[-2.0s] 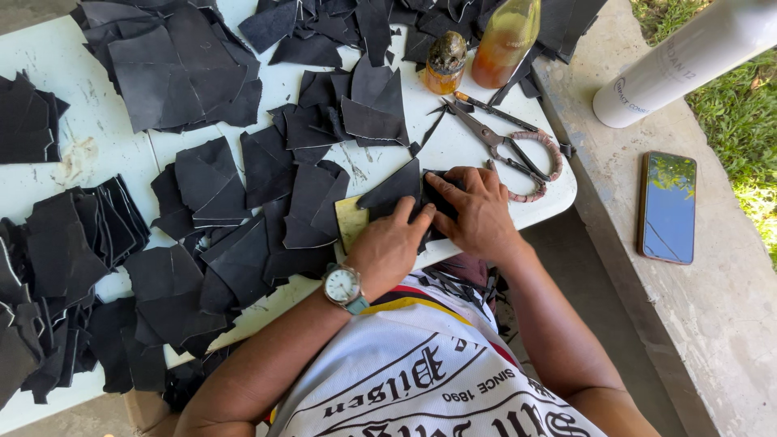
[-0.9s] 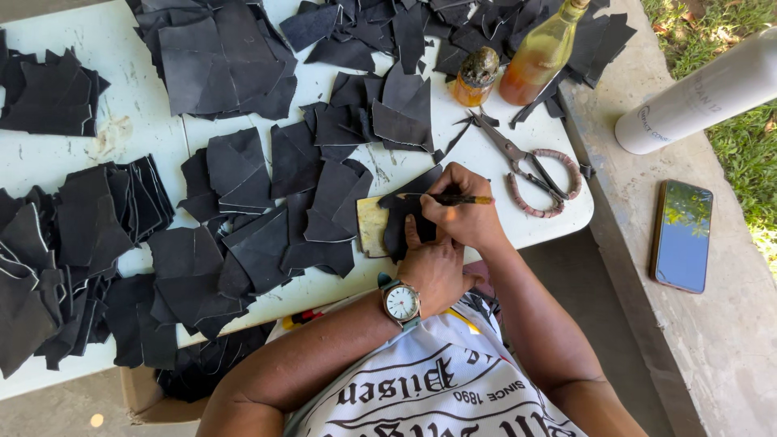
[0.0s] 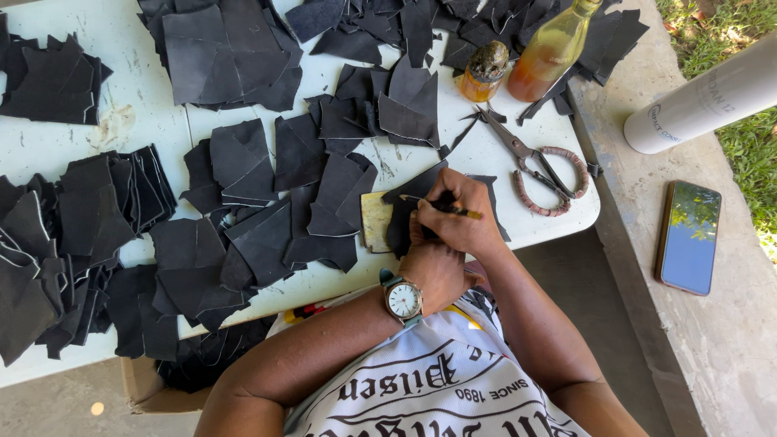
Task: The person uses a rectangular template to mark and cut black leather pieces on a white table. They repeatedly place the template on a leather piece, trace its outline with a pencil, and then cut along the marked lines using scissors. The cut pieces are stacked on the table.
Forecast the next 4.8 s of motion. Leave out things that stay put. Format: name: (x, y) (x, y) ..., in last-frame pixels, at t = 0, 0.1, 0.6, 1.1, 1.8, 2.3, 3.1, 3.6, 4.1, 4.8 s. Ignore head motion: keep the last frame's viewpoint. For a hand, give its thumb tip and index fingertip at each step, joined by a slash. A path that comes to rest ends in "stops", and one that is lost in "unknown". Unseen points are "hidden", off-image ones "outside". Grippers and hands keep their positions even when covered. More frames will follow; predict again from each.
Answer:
black pencil: (443, 206) (444, 202) (523, 214) (458, 246) (568, 205) (478, 151) stops
pointed black leather piece: (406, 209) (405, 209) (418, 234) (411, 232) (424, 219) (413, 225) (405, 217) (407, 221) (413, 220) (416, 223)
angular black leather piece: (488, 200) (488, 200) (488, 200) (488, 200) (488, 200) (488, 200) (487, 203) (504, 200) (532, 202) (548, 218)
left hand: (481, 285)/(445, 270) (481, 286)/(446, 273) (401, 220)/(447, 214) (401, 232)/(449, 213) (429, 208)/(442, 170) (420, 201)/(414, 188) (417, 212)/(418, 184) (429, 210)/(440, 186) (434, 207)/(445, 179) (439, 195)/(425, 203)
right hand: (422, 202)/(437, 200) (423, 199)/(437, 199) (466, 224)/(476, 215) (417, 246)/(431, 246) (545, 182)/(561, 181) (482, 190)/(510, 148) (460, 199)/(458, 182) (454, 207)/(448, 186) (456, 207)/(451, 182) (459, 196)/(456, 196)

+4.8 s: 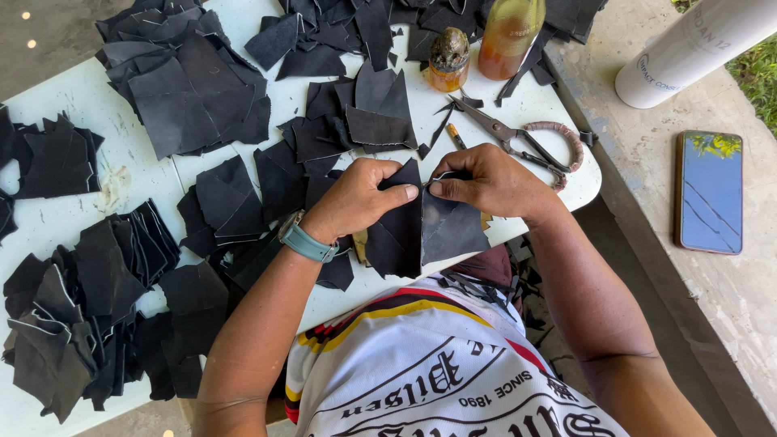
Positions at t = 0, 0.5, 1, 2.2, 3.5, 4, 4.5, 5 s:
pointed black leather piece: (396, 223) (392, 224) (394, 220) (400, 224) (398, 234) (398, 148) (407, 131) (402, 136)
angular black leather piece: (452, 223) (454, 224) (457, 221) (460, 222) (459, 228) (474, 140) (490, 132) (481, 133)
left hand: (414, 192)/(403, 201) (414, 195)/(402, 195) (417, 186)/(389, 188) (419, 191)/(395, 201) (421, 203)/(415, 193) (404, 184)/(407, 166) (432, 174)/(428, 145) (426, 171)/(412, 145)
right hand: (433, 190)/(433, 188) (432, 192)/(432, 192) (434, 181)/(434, 186) (434, 188)/(436, 180) (431, 201)/(435, 168) (554, 155)/(506, 124) (468, 177)/(462, 167) (454, 172)/(453, 149)

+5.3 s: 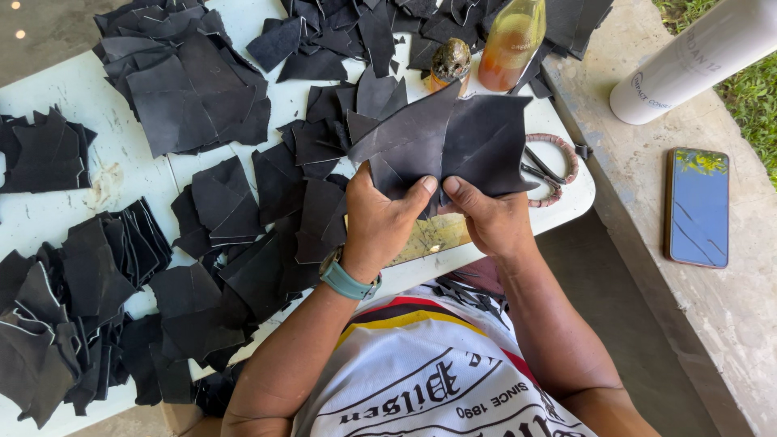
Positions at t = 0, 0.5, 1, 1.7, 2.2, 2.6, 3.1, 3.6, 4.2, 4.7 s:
pointed black leather piece: (406, 143) (409, 147) (400, 143) (405, 157) (418, 198) (400, 172) (399, 187) (388, 191) (379, 167) (382, 172)
angular black leather piece: (486, 146) (488, 150) (477, 143) (480, 157) (486, 172) (464, 174) (455, 178) (430, 181) (424, 150) (427, 153)
left hand: (430, 181)/(413, 155) (429, 205)/(416, 146) (425, 197)/(403, 146) (426, 195)/(426, 171) (416, 224)/(428, 188) (421, 192)/(414, 172) (417, 215)/(411, 191) (398, 220)/(369, 170) (397, 216)/(391, 185) (395, 221)/(394, 190)
right hand: (452, 182)/(457, 155) (454, 203)/(453, 181) (444, 197)/(445, 174) (446, 211)/(446, 197) (470, 197)/(466, 172) (446, 189)/(445, 172) (447, 198)/(455, 164) (415, 255)/(417, 214) (395, 195)/(399, 161) (401, 206)/(404, 171)

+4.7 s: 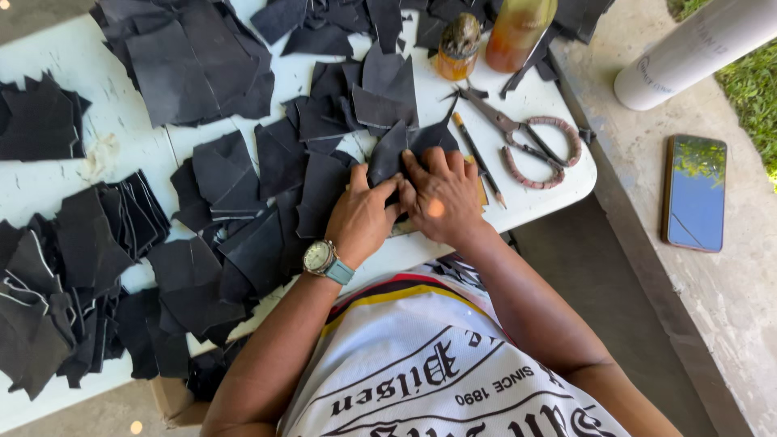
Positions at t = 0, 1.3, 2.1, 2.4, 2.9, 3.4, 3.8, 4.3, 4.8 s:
pointed black leather piece: (387, 158) (390, 165) (401, 190) (406, 190) (413, 210) (409, 209) (405, 208) (404, 204) (407, 199)
angular black leather piece: (432, 140) (433, 151) (444, 168) (448, 164) (453, 187) (448, 188) (444, 183) (445, 171) (447, 165)
left hand: (400, 207)/(399, 177) (404, 213)/(399, 180) (383, 201)/(382, 191) (404, 200)/(403, 180) (412, 224)/(408, 172) (407, 226)/(402, 191) (406, 225)/(400, 188) (406, 221)/(403, 183) (407, 216)/(403, 179)
right hand: (406, 192)/(409, 158) (416, 210)/(412, 171) (465, 217)/(466, 186) (466, 215)/(482, 179) (437, 242)/(437, 210) (432, 245)/(428, 210) (431, 240)/(426, 206) (422, 216)/(423, 181) (427, 207)/(422, 172)

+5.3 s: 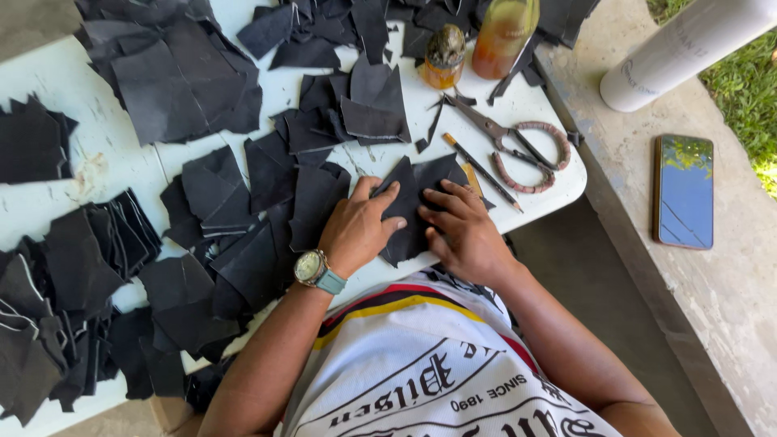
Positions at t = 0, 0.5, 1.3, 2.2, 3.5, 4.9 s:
scissors with wrapped handles: (506, 135) (506, 135) (506, 135) (536, 161) (522, 166) (436, 183)
pointed black leather piece: (402, 206) (399, 207) (374, 228) (349, 155) (376, 124) (392, 85)
angular black leather piece: (441, 174) (439, 174) (414, 196) (285, 137) (278, 144) (311, 132)
left hand: (402, 224)/(395, 187) (400, 223)/(394, 186) (359, 206)/(352, 195) (358, 189)/(350, 176) (336, 170)/(331, 142) (388, 163)/(385, 131)
right hand: (430, 227)/(422, 205) (422, 229)/(425, 199) (441, 217)/(448, 180) (563, 203)/(575, 171) (475, 181)/(484, 195) (405, 197)/(410, 214)

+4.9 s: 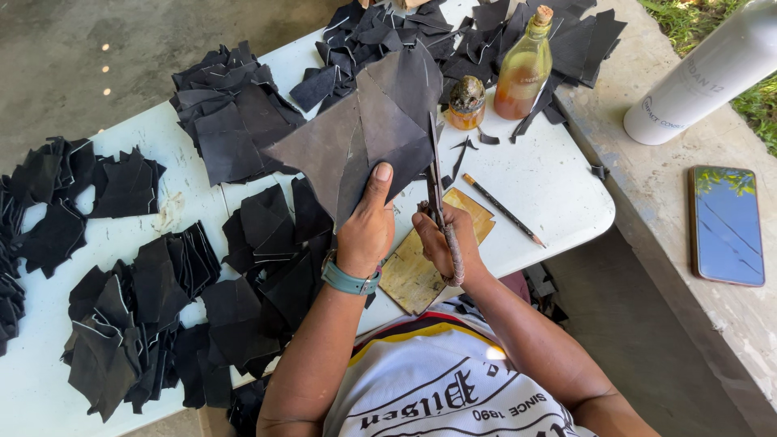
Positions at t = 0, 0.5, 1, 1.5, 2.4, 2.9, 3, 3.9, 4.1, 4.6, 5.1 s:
scissors with wrapped handles: (438, 200) (454, 198) (496, 192) (501, 187) (519, 187) (480, 184) stops
pointed black leather piece: (395, 115) (417, 130) (465, 152) (468, 151) (378, 246) (368, 261) (370, 247) (229, 134) stops
angular black leather piece: (325, 160) (347, 173) (398, 181) (398, 179) (405, 205) (405, 234) (405, 225) (189, 146) stops
yellow rectangular template board: (425, 259) (425, 259) (425, 259) (425, 259) (425, 259) (425, 259) (425, 259) (425, 259) (426, 240) (420, 242) (420, 242)
thin black leather scrap: (456, 165) (456, 165) (456, 165) (456, 165) (456, 165) (456, 165) (456, 165) (456, 165) (456, 165) (442, 162) (455, 230)
left hand: (395, 184)/(392, 156) (401, 203)/(407, 175) (439, 201)/(439, 192) (442, 202)/(442, 196) (373, 210)/(375, 192) (391, 206)/(404, 193) (384, 217)/(371, 184) (245, 168)/(213, 153) (422, 256)/(409, 233) (424, 178)/(430, 164) (437, 232)/(435, 221)
right hand: (414, 215)/(421, 231) (429, 209)/(432, 217) (457, 209)/(454, 210) (458, 204)/(460, 216) (544, 210)/(556, 176) (451, 247)/(450, 225) (447, 237)/(451, 224) (464, 208)/(481, 206) (462, 166)/(449, 146) (480, 129)/(479, 123) (480, 131)/(484, 125)

